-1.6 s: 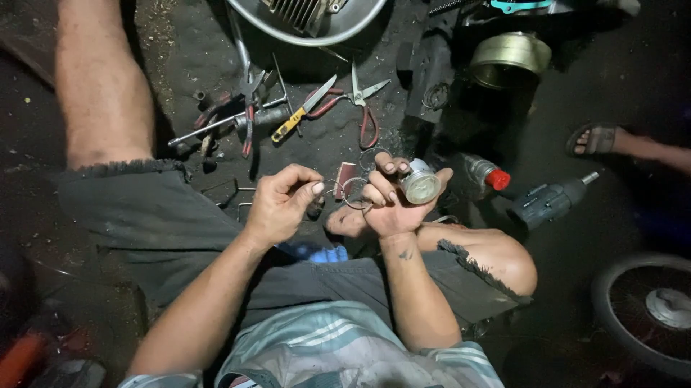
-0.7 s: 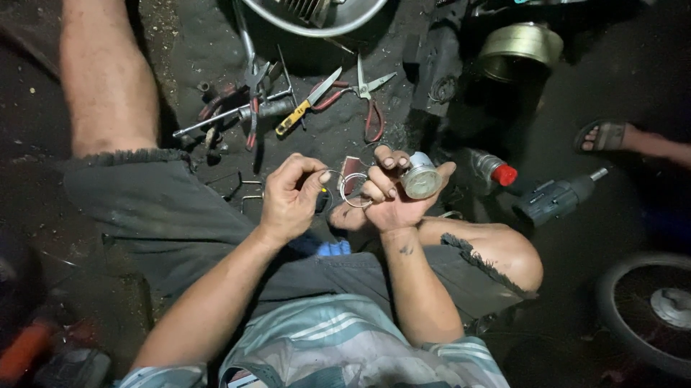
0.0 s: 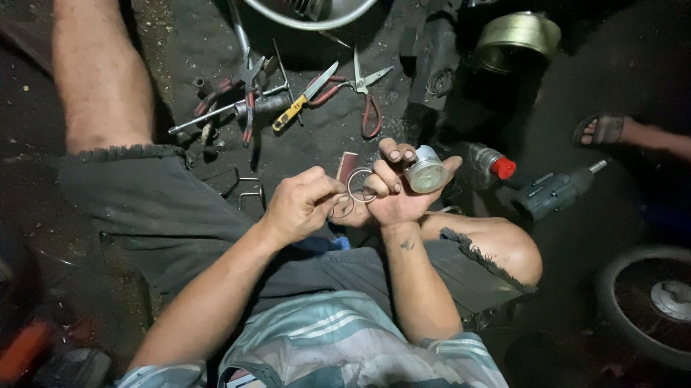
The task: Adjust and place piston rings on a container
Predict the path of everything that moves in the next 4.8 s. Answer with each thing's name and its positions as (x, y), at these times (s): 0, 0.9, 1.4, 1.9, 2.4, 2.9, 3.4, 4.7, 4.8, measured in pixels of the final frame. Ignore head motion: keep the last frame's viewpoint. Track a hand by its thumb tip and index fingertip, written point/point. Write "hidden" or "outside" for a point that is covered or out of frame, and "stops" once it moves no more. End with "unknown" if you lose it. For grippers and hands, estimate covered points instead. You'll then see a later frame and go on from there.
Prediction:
silver metal piston: (425, 171) (417, 166) (399, 173) (396, 172) (400, 166) (406, 168) (410, 168) (420, 167) (420, 167)
bunch of thin piston rings: (362, 185) (363, 172) (359, 195) (354, 196) (356, 190) (367, 173) (373, 162) (365, 157) (365, 159)
left hand: (342, 193)/(345, 194) (294, 145)/(287, 141) (310, 119)/(307, 116) (334, 132)/(328, 124) (303, 139)/(304, 140) (354, 186)/(354, 185) (339, 176)/(340, 169) (332, 183)/(335, 180) (333, 187)/(336, 184)
right hand: (459, 163)/(412, 159) (453, 154)/(400, 155) (428, 156)/(376, 172) (427, 155)/(372, 168) (431, 148)/(380, 161) (438, 156)/(388, 157) (440, 156)/(392, 158) (453, 153)/(403, 156) (453, 155)/(403, 156)

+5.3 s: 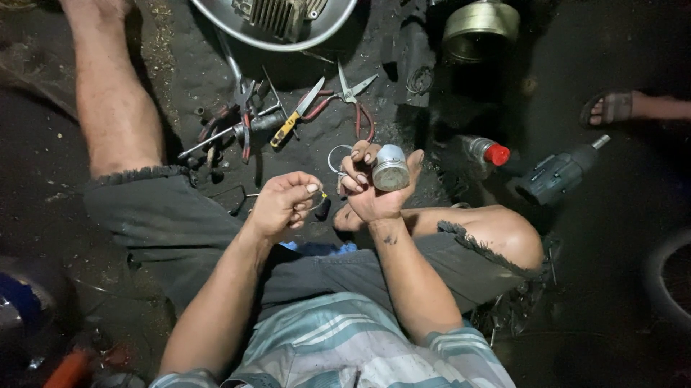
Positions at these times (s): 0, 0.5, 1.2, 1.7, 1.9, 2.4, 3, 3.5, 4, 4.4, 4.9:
silver metal piston: (390, 169) (352, 163) (344, 177) (353, 178) (331, 179) (326, 173) (322, 172) (326, 172) (327, 168) (323, 167) (314, 189)
bunch of thin piston rings: (341, 162) (338, 181) (330, 188) (323, 194) hidden hidden hidden hidden hidden hidden hidden
thin metal piston ring: (314, 200) (307, 190) (292, 170) (300, 176) (315, 169) (316, 170) (316, 168) (318, 170) (323, 165) (319, 165) hidden
left hand: (316, 187)/(317, 185) (270, 166)/(257, 138) (284, 175)/(283, 172) (286, 183)/(289, 179) (300, 172)/(309, 166) (296, 192)/(316, 186) (299, 190)/(316, 186) (320, 187)/(307, 170) (327, 182)/(312, 165) (325, 186)/(306, 150) (310, 215)/(304, 167)
right hand: (423, 152)/(371, 161) (378, 146)/(343, 152) (362, 195)/(340, 147) (372, 192)/(344, 148) (322, 202)/(330, 162) (313, 198)/(331, 158) (312, 198)/(328, 154) (332, 172)/(326, 154) (341, 161)/(324, 157) (336, 166)/(320, 150) (308, 205)/(309, 163)

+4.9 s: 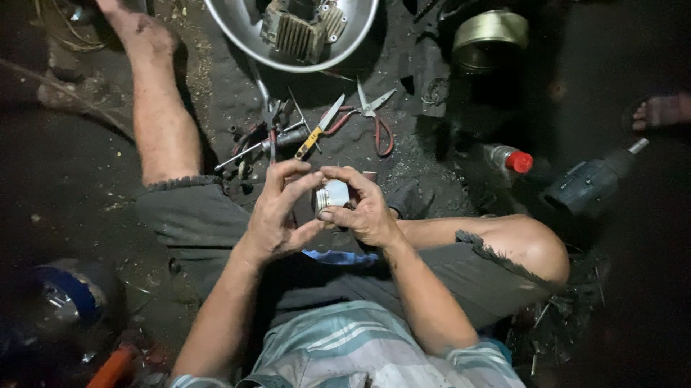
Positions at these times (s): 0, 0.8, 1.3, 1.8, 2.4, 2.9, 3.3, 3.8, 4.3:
silver metal piston: (331, 197) (329, 209) (334, 206) (394, 189) (402, 193) (390, 191) (382, 190) (369, 187) (349, 185)
bunch of thin piston rings: hidden hidden hidden (348, 194) (348, 200) (354, 194) (352, 208) (347, 206) hidden
thin metal piston ring: hidden hidden hidden hidden (346, 197) (337, 184) (329, 180) (315, 175) (285, 176)
left hand: (325, 221)/(320, 176) (320, 220)/(318, 194) (328, 238)/(323, 193) (317, 189)/(298, 152) (338, 198)/(338, 198) (318, 186)/(321, 188) (311, 180)/(319, 189) (298, 172)/(303, 177) (284, 176)/(284, 175)
right hand: (326, 213)/(328, 173) (323, 228)/(329, 187) (329, 227)/(334, 182) (415, 169)/(371, 171) (426, 174)/(388, 180) (410, 168)/(374, 176) (400, 169)/(366, 176) (388, 164)/(354, 174) (361, 184)/(338, 159)

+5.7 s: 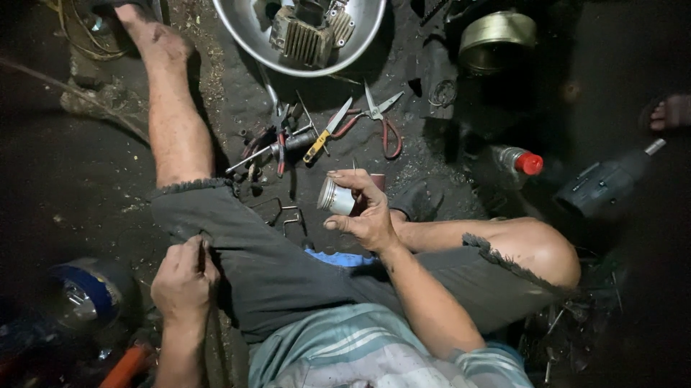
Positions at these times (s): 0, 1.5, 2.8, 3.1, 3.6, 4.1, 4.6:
silver metal piston: (337, 197) (336, 197) (345, 186) (345, 182) stops
thin metal piston ring: hidden (323, 193) (337, 185) (342, 180) stops
left hand: (201, 243)/(200, 238) (311, 216)/(326, 209) (338, 203)/(341, 206) (341, 197)/(340, 199) (343, 192)/(339, 194) (340, 193)/(336, 194) (342, 193)/(339, 198)
right hand: (328, 226)/(336, 182) (326, 219)/(341, 179) (353, 183)/(348, 169) (357, 176)/(353, 165) (355, 174)/(355, 165) (360, 169)/(352, 164) (362, 170)/(345, 169)

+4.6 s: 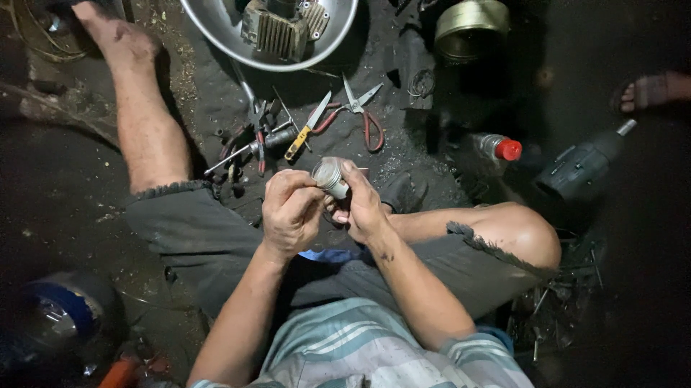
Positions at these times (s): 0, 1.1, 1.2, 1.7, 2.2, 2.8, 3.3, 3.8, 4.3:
silver metal piston: (331, 178) (336, 180) (331, 177) (329, 175) (328, 180) (328, 187) (327, 191) (323, 197) (321, 198)
thin metal piston ring: (327, 172) (331, 176) (326, 173) (326, 171) (324, 176) (322, 182) (319, 186) (315, 194) (313, 193)
left hand: (325, 190)/(323, 196) (333, 195)/(327, 200) (326, 191)/(322, 197) (331, 193)/(325, 195) (329, 189)/(323, 187) (324, 193)/(316, 174) (324, 197)/(314, 175) (323, 211)/(311, 172) (319, 205)/(309, 167)
right hand: (345, 166)/(328, 166) (344, 165)/(333, 159) (342, 162)/(327, 163) (338, 168)/(328, 162) (336, 169)/(327, 179) (334, 171)/(323, 180) (332, 170)/(318, 187) (323, 178)/(324, 193) (322, 184)/(324, 187)

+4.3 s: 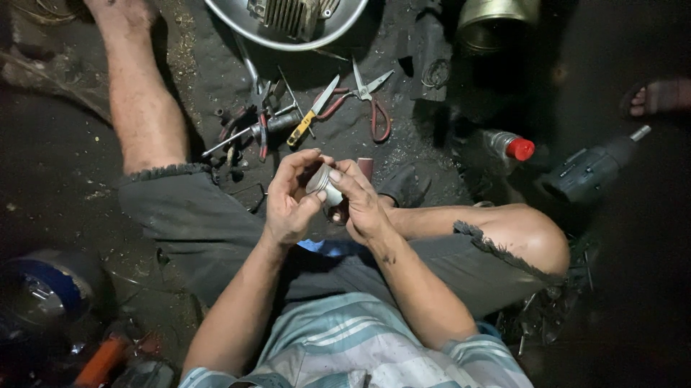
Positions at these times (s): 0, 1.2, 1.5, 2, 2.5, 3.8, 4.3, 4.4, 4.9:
silver metal piston: (327, 186) (331, 186) (335, 182) (386, 185) (353, 178) (339, 180) (347, 177) (352, 174) (350, 173)
bunch of thin piston rings: hidden hidden hidden (339, 227) (339, 212) (333, 217) (341, 210) stops
thin metal piston ring: hidden hidden hidden (334, 200) (290, 182) (331, 174) (306, 184) (314, 195) (330, 194)
left hand: (325, 194)/(316, 154) (334, 199)/(325, 160) (342, 195)/(321, 134) (323, 205)/(324, 203) (273, 187)/(267, 177) (313, 190)/(325, 186) (303, 186)/(303, 187) (308, 195)/(311, 192) (322, 199)/(331, 191)
right hand: (329, 172)/(330, 174) (336, 172)/(331, 171) (350, 166)/(338, 174) (412, 171)/(366, 170) (375, 161)/(335, 183) (345, 160)/(333, 175) (361, 160)/(330, 171) (370, 158)/(336, 168) (368, 158)/(339, 168)

